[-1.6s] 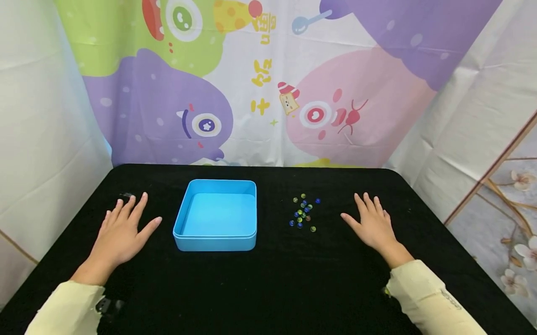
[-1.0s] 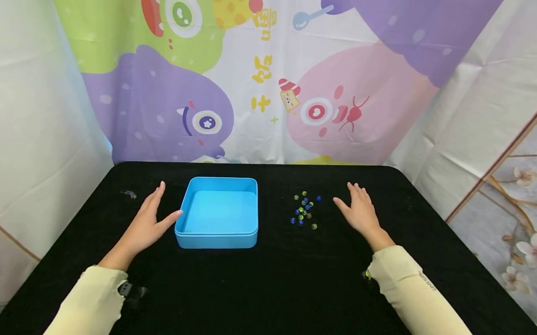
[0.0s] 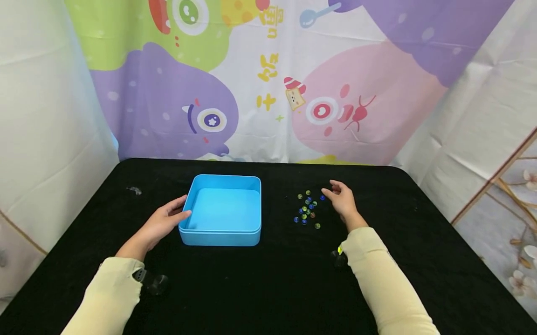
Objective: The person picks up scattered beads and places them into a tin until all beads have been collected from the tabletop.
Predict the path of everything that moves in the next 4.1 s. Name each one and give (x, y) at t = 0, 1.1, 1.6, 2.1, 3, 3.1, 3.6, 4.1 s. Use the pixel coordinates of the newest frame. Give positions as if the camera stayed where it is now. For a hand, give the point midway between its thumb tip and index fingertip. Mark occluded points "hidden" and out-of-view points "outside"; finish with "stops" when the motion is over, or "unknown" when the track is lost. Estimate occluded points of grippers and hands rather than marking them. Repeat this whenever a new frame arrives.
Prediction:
blue glass marble: (323, 198) (322, 199) (325, 194) (323, 187) (304, 176) (302, 176) (293, 173) (284, 171)
right hand: (322, 184) (316, 197) (319, 193) (317, 187) (300, 176) (297, 176) (289, 174) (279, 172)

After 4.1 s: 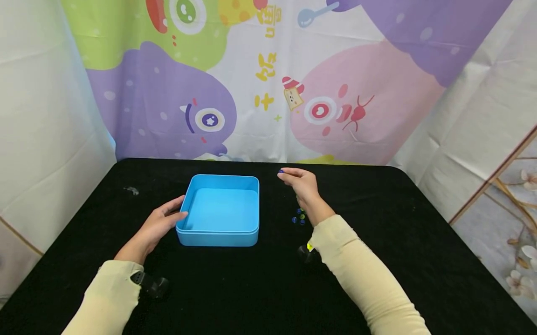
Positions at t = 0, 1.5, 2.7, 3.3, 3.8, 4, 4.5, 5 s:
blue glass marble: (281, 171) (241, 177) (214, 193) stops
right hand: (277, 172) (238, 176) (236, 179) (249, 182) (261, 186) (269, 187) (289, 189) (305, 195)

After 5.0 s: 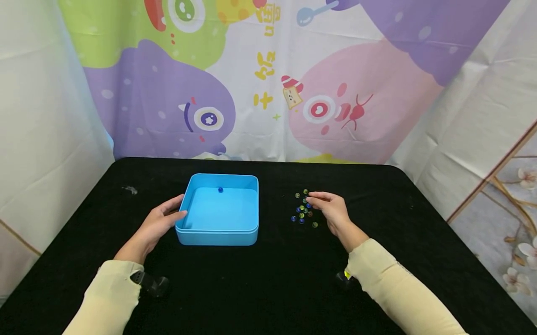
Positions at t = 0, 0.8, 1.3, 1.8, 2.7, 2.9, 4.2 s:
yellow-green glass marble: (315, 224) (315, 224) (315, 224) (310, 213) (289, 194) (285, 192) (244, 177)
right hand: (304, 194) (306, 218) (309, 223) (306, 211) (286, 194) (281, 191) (243, 177)

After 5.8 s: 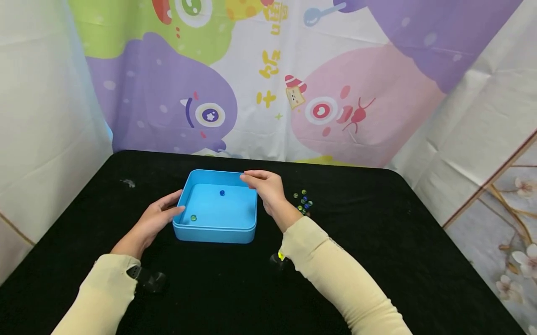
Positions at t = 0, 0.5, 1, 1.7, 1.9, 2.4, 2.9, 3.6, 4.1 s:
blue glass marble: (300, 220) (300, 220) (300, 220) (300, 220) (300, 220) (300, 221) (298, 215) (287, 193) (270, 182)
right hand: (243, 174) (268, 180) (284, 189) (295, 212) (295, 216) (294, 219) (294, 212) (283, 191) (267, 182)

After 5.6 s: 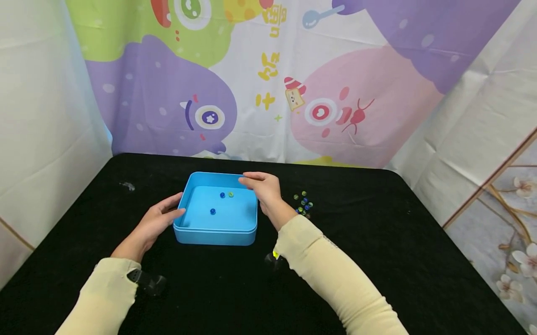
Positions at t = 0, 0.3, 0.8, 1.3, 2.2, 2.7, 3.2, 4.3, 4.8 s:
reddish-brown glass marble: (308, 216) (308, 216) (308, 216) (308, 216) (308, 216) (309, 216) (308, 210) (286, 184) (264, 178)
right hand: (242, 175) (253, 178) (273, 184) (289, 186) (303, 206) (302, 213) (303, 209) (282, 183) (262, 177)

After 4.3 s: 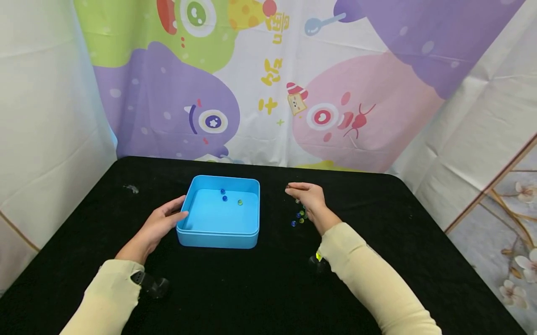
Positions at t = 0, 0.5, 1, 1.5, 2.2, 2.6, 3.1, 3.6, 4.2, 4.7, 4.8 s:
reddish-brown glass marble: (289, 187) (267, 180) (253, 178) (246, 177) (201, 207) stops
right hand: (284, 186) (264, 180) (250, 178) (244, 176) (274, 182) (293, 187) (307, 193) (309, 201) (307, 206) (308, 201) (309, 200)

